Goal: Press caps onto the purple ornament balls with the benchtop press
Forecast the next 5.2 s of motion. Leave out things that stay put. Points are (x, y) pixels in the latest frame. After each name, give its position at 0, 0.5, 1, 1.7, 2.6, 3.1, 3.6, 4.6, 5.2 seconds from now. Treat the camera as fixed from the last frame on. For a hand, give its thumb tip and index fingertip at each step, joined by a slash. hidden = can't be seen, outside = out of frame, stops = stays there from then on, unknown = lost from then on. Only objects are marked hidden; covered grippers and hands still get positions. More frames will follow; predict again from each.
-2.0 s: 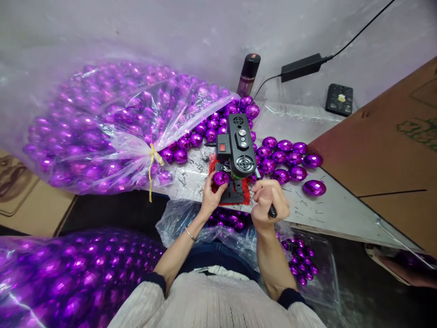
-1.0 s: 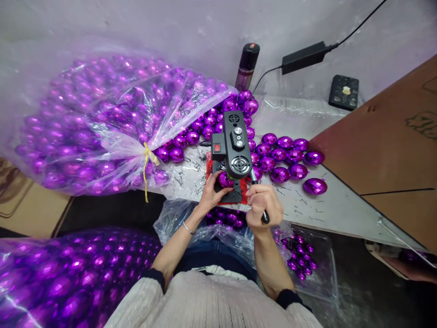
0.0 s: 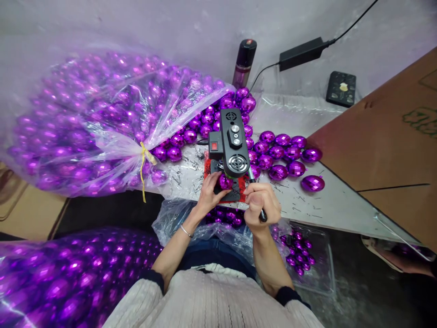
black press lever handle: (262, 215) (254, 215) (253, 214) (265, 213) (261, 215) (269, 211) (264, 215) (247, 211) (265, 214)
shiny purple ornament ball: (175, 154) (175, 154) (175, 154) (175, 154) (182, 155) (217, 177) (227, 181) (227, 182) hidden
left hand: (229, 189)/(222, 172) (231, 191)/(224, 173) (231, 191)/(224, 173) (225, 193)/(216, 176) (190, 157)/(182, 149) (224, 182)/(213, 172) (231, 189)/(223, 173) (231, 189)/(224, 173) (221, 218)/(220, 202)
right hand: (251, 194)/(243, 203) (249, 201)/(240, 205) (250, 204)/(239, 205) (256, 191)/(246, 203) (253, 194)/(244, 205) (258, 187)/(247, 202) (254, 193)/(245, 203) (248, 204)/(238, 206) (255, 191)/(246, 204)

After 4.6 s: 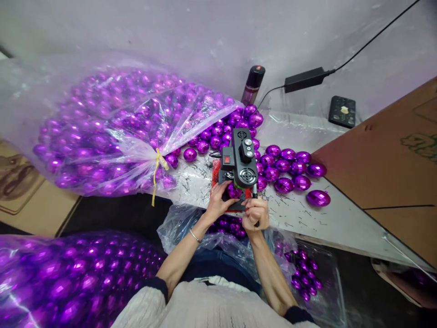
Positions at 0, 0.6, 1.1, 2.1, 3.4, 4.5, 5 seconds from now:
black press lever handle: (256, 220) (275, 222) (272, 222) (271, 223) (274, 224) (269, 224) (279, 220)
shiny purple ornament ball: (190, 155) (190, 155) (192, 153) (234, 189) (235, 191) hidden hidden
shiny purple ornament ball: (203, 147) (203, 147) (203, 147) (203, 147) (203, 147) (204, 154) (221, 182)
left hand: (237, 198)/(232, 182) (227, 227)/(227, 210) (198, 158)/(191, 148) (238, 197)/(231, 181) (236, 201)/(231, 184) (211, 157)/(206, 148) (222, 184)/(217, 175)
right hand: (257, 212)/(246, 214) (266, 199)/(256, 212) (264, 201)/(255, 213) (261, 204)/(252, 212) (264, 204)/(253, 213) (263, 205)/(252, 213) (269, 197)/(257, 210)

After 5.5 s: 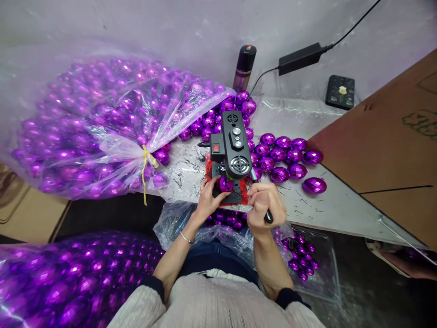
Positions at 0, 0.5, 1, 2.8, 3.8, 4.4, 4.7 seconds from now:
black press lever handle: (268, 217) (266, 218) (256, 218) (261, 217) (268, 216) (257, 217) (256, 217)
shiny purple ornament ball: (185, 134) (185, 134) (185, 134) (183, 141) (229, 183) stops
left hand: (229, 192)/(221, 178) (233, 191)/(226, 176) (232, 192)/(226, 177) (188, 137)/(188, 137) (232, 189)/(224, 175) (232, 192)/(226, 176) (232, 193)/(225, 176)
right hand: (258, 193)/(247, 205) (257, 197)/(246, 206) (254, 206)/(241, 207) (254, 198)/(245, 207) (257, 193)/(246, 202) (253, 204)/(241, 207) (254, 206)/(241, 207)

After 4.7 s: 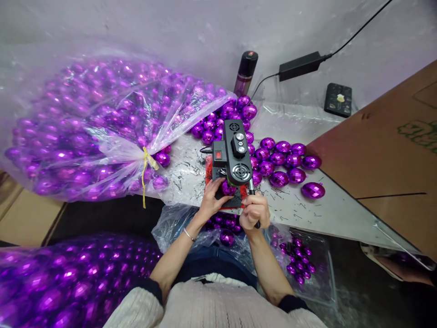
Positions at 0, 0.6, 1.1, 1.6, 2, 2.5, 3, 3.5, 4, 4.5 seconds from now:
black press lever handle: (257, 221) (253, 218) (265, 222) (262, 220) (267, 221) (271, 220) (268, 221) (258, 222) (250, 217) (268, 222)
shiny purple ornament ball: (229, 188) (228, 189) (223, 229) hidden hidden hidden hidden hidden hidden hidden
shiny purple ornament ball: (163, 159) (163, 159) (163, 159) (163, 157) (206, 179) (222, 185) (228, 186) (229, 188) (229, 187) (228, 210)
left hand: (232, 196)/(225, 179) (232, 194)/(226, 179) (228, 227)/(222, 204) (177, 161)/(173, 149) (206, 174)/(208, 171) (227, 190)/(218, 175) (234, 194)/(226, 177) (234, 195)/(226, 178) (234, 194)/(226, 178) (231, 224)/(227, 199)
right hand: (255, 211)/(242, 211) (252, 210)/(241, 212) (257, 202)/(247, 211) (256, 202)/(246, 212) (259, 200)/(248, 210) (262, 197)/(249, 208) (258, 200)/(249, 209) (253, 210)/(242, 210) (251, 211)/(240, 212) (260, 200)/(248, 210)

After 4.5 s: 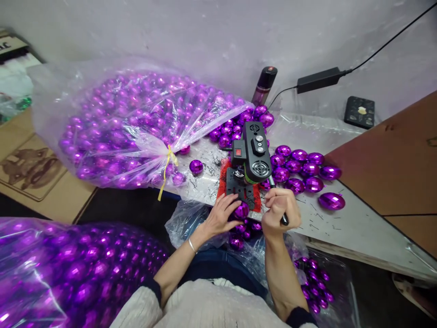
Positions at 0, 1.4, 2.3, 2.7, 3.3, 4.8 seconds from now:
black press lever handle: (284, 219) (284, 218) (273, 222) (272, 221) (290, 215) (291, 214)
shiny purple ornament ball: (196, 168) (246, 184) (245, 185) (245, 187) (243, 193) hidden
shiny purple ornament ball: (184, 149) (184, 149) (184, 149) (184, 149) (184, 149) (223, 169)
left hand: (243, 225)/(240, 200) (245, 194)/(237, 178) (245, 198)/(239, 181) (245, 198)/(239, 180) (243, 201)/(239, 182) (216, 164)/(221, 166)
right hand: (277, 196)/(264, 207) (274, 197)/(263, 206) (270, 208)/(256, 210) (270, 210)/(256, 211) (279, 194)/(266, 204) (282, 190)/(267, 203)

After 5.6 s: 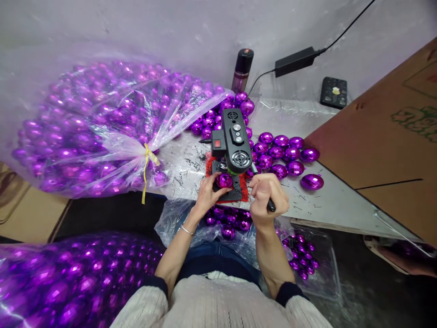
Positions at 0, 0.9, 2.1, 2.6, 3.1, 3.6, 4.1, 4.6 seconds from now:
black press lever handle: (270, 205) (258, 212) (266, 206) (266, 209) (262, 210) stops
shiny purple ornament ball: hidden hidden hidden hidden hidden (167, 147) (167, 147) (196, 165)
clear bag of purple balls with yellow tie: (113, 128) (113, 128) (113, 128) (113, 128) (113, 128) (112, 119) (111, 123) (111, 123)
left hand: (231, 189)/(222, 174) (234, 189)/(227, 174) (234, 188)/(227, 172) (205, 191)/(202, 175) (167, 174)/(140, 166) (156, 158)/(137, 159) (189, 163)/(189, 152) (199, 158)/(202, 157)
right hand: (260, 183)/(249, 196) (253, 199)/(243, 203) (256, 191)/(246, 199) (257, 189)/(247, 199) (255, 192)/(245, 200) stops

